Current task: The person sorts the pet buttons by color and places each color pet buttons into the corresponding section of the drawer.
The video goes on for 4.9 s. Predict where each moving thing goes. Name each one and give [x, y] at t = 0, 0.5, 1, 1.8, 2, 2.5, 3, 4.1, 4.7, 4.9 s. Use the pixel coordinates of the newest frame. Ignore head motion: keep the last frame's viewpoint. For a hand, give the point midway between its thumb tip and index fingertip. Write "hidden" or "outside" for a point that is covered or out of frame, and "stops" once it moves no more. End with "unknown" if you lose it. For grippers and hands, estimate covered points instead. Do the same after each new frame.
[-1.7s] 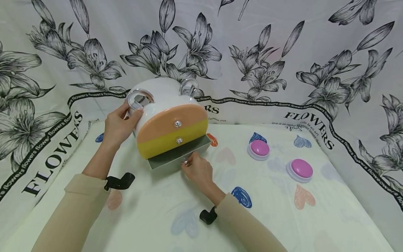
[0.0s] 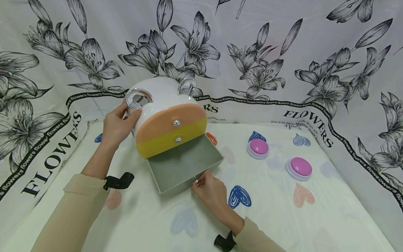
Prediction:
pink pet button with white base: [258, 148] [258, 148] [258, 148] [258, 147] [258, 147] [258, 147] [255, 145] [220, 142] [195, 152] [190, 156]
right hand: [193, 184] [192, 183] [216, 164] [253, 140] [256, 142] [257, 146] [254, 142] [216, 141] [190, 152] [185, 155]

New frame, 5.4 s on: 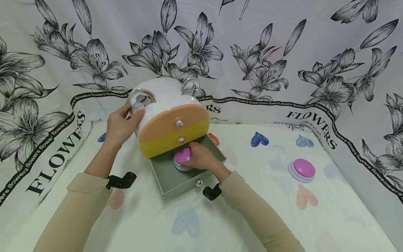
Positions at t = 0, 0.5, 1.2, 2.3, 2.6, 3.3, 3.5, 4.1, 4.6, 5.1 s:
pink pet button with white base: [303, 169] [303, 169] [303, 169] [303, 169] [303, 169] [303, 168] [302, 168] [301, 167] [286, 155] [260, 146]
right hand: [178, 158] [178, 156] [181, 154] [241, 131] [267, 135] [302, 159] [303, 164] [301, 165] [286, 151] [257, 143]

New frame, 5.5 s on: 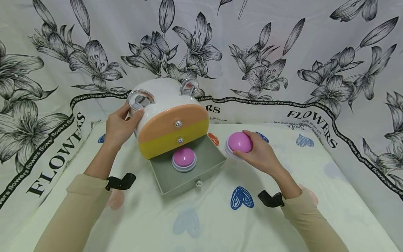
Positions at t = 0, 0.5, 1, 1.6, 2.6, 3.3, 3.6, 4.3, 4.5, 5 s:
pink pet button with white base: [239, 145] [215, 148] [202, 154] [199, 159] [194, 164] stops
right hand: [234, 142] [210, 146] [195, 154] [192, 157] [189, 163] [190, 155] [197, 156] [202, 182] [199, 185] [194, 186]

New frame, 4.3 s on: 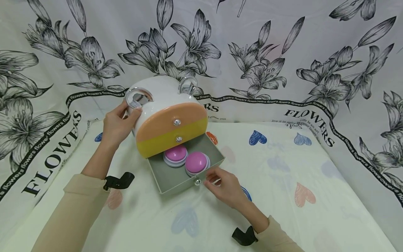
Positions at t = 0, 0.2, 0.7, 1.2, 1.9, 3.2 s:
gray-green drawer with silver knob: [186, 166] [186, 166] [186, 166] [185, 165] [182, 158] [178, 152]
right hand: [201, 181] [198, 184] [193, 185] [192, 182] [185, 169] [176, 155]

